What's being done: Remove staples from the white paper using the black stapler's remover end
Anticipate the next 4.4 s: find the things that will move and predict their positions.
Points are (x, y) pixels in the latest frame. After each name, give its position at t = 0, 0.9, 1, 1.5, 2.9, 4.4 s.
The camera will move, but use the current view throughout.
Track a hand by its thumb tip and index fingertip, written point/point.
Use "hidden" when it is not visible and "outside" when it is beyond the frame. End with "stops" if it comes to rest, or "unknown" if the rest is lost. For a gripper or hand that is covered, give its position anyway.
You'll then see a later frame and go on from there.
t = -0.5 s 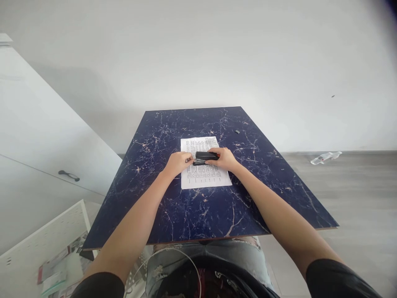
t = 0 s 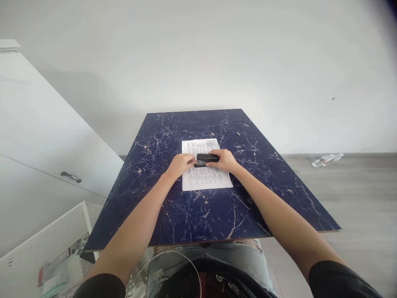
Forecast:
black stapler with orange button: (207, 159) (206, 160) (206, 160) (206, 159) (231, 150) (221, 156)
left hand: (195, 161)/(193, 165) (186, 157)/(183, 156) (186, 157)/(183, 156) (186, 157)/(183, 156) (182, 157)/(190, 152) (185, 154)/(190, 149)
right hand: (207, 164)/(208, 159) (205, 162)/(199, 154) (205, 162)/(199, 154) (206, 160)/(201, 152) (232, 152)/(227, 147) (223, 148)/(226, 158)

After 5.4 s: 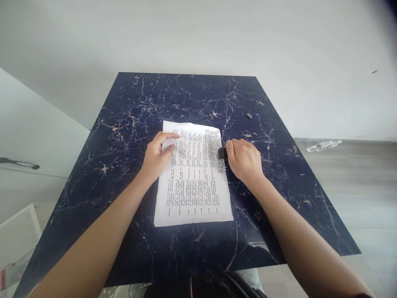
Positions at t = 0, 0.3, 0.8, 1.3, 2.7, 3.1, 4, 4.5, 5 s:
black stapler with orange button: (223, 153) (222, 154) (225, 150) (241, 148) (194, 165) (194, 165) (191, 170) (190, 170) (247, 158)
white printed paper sheets: (193, 171) (193, 171) (193, 172) (195, 174) (202, 183) (202, 183) (202, 183) (202, 188) (253, 175)
left hand: (173, 146)/(180, 138) (173, 146)/(180, 138) (172, 146)/(179, 138) (172, 148)/(176, 143) (148, 131)/(169, 138) (149, 131)/(170, 138) (163, 135)/(182, 142) (162, 138)/(180, 143) (145, 132)/(156, 138)
right hand: (229, 142)/(230, 157) (227, 144)/(227, 156) (230, 141)/(230, 154) (238, 155)/(244, 149) (211, 165)/(207, 160) (197, 173)/(197, 164) (193, 174)/(192, 167) (193, 180)/(198, 176) (246, 169)/(247, 162)

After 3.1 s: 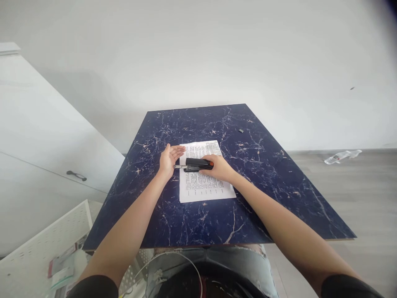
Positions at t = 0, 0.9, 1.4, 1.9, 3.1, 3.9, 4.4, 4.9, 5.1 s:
black stapler with orange button: (198, 165) (196, 167) (196, 169) (239, 160) (200, 171) (160, 169) (159, 169) (192, 172) (200, 173)
white printed paper sheets: (205, 176) (205, 176) (205, 180) (244, 171) (203, 181) (161, 178) (159, 178) (192, 182) (202, 183)
left hand: (169, 143)/(182, 147) (177, 144)/(189, 148) (177, 145)/(188, 148) (166, 144)/(173, 148) (127, 148)/(129, 150) (108, 151)/(111, 156) (115, 149)/(116, 154) (130, 144)/(131, 148) (138, 142)/(139, 145)
right hand: (201, 170)/(200, 164) (198, 171)/(197, 166) (198, 175)/(201, 172) (238, 166)/(239, 163) (186, 152)/(184, 141) (160, 143)/(154, 135) (156, 163)/(149, 162) (189, 166)/(180, 162) (197, 166)/(187, 162)

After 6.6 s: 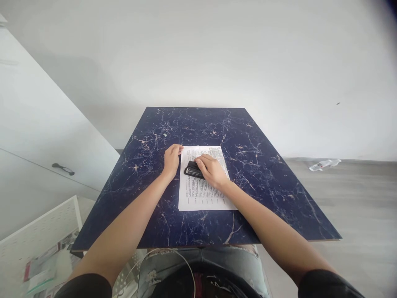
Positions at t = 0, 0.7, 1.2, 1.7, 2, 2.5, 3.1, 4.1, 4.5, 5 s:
black stapler with orange button: (195, 170) (196, 170) (198, 167) (213, 151) (211, 152) (209, 153) (211, 151) (207, 171) stops
small strip of staples: hidden hidden hidden hidden hidden hidden (186, 155) (190, 152) (192, 155) (239, 147)
left hand: (178, 147)/(184, 149) (177, 145)/(182, 148) (174, 143)/(180, 147) (185, 143)/(197, 149) (184, 143)/(196, 147) (186, 144)/(197, 148) (188, 146)/(195, 148) (174, 137)/(201, 141) (180, 140)/(203, 146) (163, 144)/(166, 141)
right hand: (198, 160)/(195, 165) (200, 162)/(193, 167) (197, 170)/(196, 167) (218, 154)/(207, 149) (217, 155)/(204, 152) (213, 158)/(201, 156) (220, 154)/(207, 150) (205, 157)/(205, 151) (195, 157)/(192, 154) (239, 148)/(238, 148)

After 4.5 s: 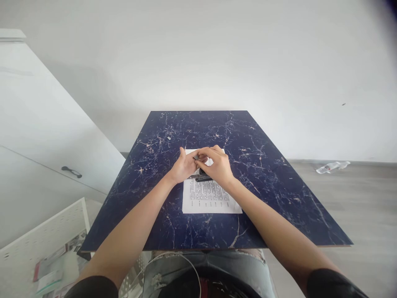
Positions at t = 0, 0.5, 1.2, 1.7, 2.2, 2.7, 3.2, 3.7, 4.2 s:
small strip of staples: (169, 138) (169, 138) hidden hidden (171, 154) (171, 152) (187, 154) (197, 170) hidden
small strip of staples: (196, 158) (243, 150) (250, 142) (242, 145) (241, 144) stops
left hand: (184, 143)/(208, 149) (168, 147)/(170, 144) (172, 145)/(173, 140) (169, 152)/(176, 147) (173, 155)/(173, 154) (170, 153)/(172, 151) (187, 157)/(186, 152) (196, 177)/(197, 171) (196, 180)/(199, 175)
right hand: (199, 160)/(196, 156) (243, 151)/(242, 151) (253, 143)/(247, 144) (245, 144)/(241, 145) (238, 149)/(238, 142) (240, 149)/(238, 146) stops

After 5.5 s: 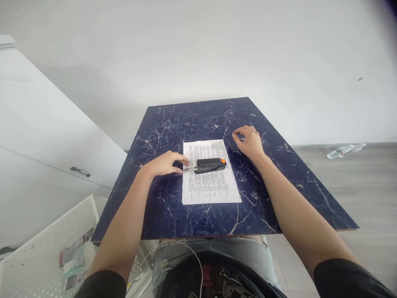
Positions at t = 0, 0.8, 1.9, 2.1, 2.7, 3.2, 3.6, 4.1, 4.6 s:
black stapler with orange button: (210, 165) (208, 165) (236, 141) (239, 142) (231, 147) (228, 151) (225, 153) (224, 153) (243, 149)
white printed paper sheets: (208, 174) (208, 174) (207, 170) (204, 171) (201, 160) (199, 157) stops
left hand: (184, 173)/(192, 165) (190, 169)/(189, 167) (190, 154)/(184, 151) (187, 152)/(186, 153) (183, 144)/(182, 144) (179, 142)/(178, 142) stops
right hand: (234, 135)/(231, 136) (211, 171)/(209, 166) (235, 143)/(231, 136) (238, 145)/(235, 140) (227, 137)/(237, 148) (223, 137)/(229, 150) (223, 139)/(227, 152) (222, 141)/(227, 152) (220, 146)/(223, 154)

